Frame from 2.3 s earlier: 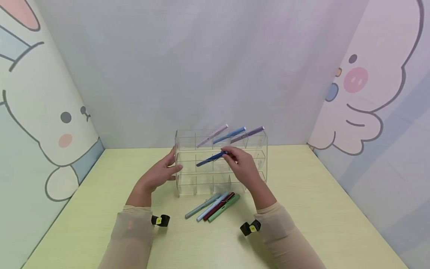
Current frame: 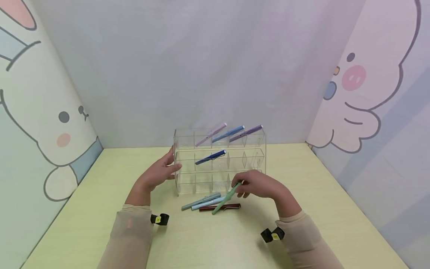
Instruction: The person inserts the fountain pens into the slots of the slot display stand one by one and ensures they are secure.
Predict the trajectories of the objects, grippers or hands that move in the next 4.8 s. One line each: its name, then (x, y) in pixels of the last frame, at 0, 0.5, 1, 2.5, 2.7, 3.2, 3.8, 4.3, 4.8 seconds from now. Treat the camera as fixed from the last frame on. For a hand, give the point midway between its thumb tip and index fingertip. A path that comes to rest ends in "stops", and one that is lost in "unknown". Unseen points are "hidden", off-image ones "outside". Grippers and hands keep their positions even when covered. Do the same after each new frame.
light green fountain pen: (226, 199) (231, 184) (249, 150) (228, 156) stops
dark red fountain pen: (220, 208) (220, 208) (220, 208) (220, 208) (220, 208) (220, 208) (220, 208) (219, 208) (225, 200)
right hand: (235, 193) (241, 174) (262, 149) (241, 152) (241, 152) (254, 145) (236, 200) (236, 212) (240, 197)

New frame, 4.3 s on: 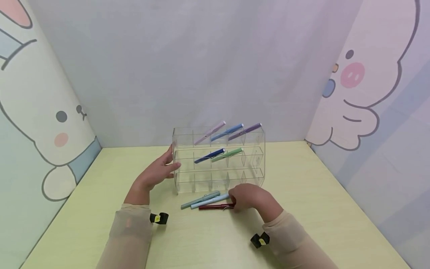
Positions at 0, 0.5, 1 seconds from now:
dark red fountain pen: (219, 207) (224, 198) (235, 191)
right hand: (236, 210) (239, 195) (240, 184)

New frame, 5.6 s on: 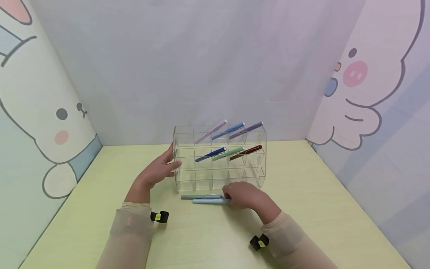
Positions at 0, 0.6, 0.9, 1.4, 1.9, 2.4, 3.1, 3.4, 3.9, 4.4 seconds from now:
pale blue fountain pen: (212, 201) (223, 189) (228, 172) (225, 169) (220, 174) (215, 177) stops
right hand: (229, 203) (228, 183) (236, 167) (233, 166) (226, 174) (222, 178) (219, 177) (232, 171) (218, 201) (219, 204)

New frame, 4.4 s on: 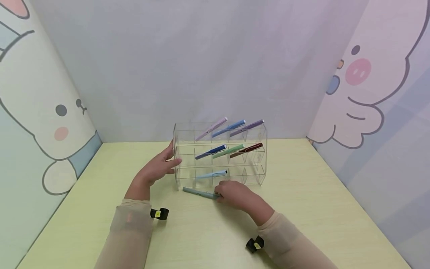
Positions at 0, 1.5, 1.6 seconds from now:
gray-green fountain pen: (202, 194) (220, 190) (225, 187)
right hand: (218, 202) (235, 189) (237, 183)

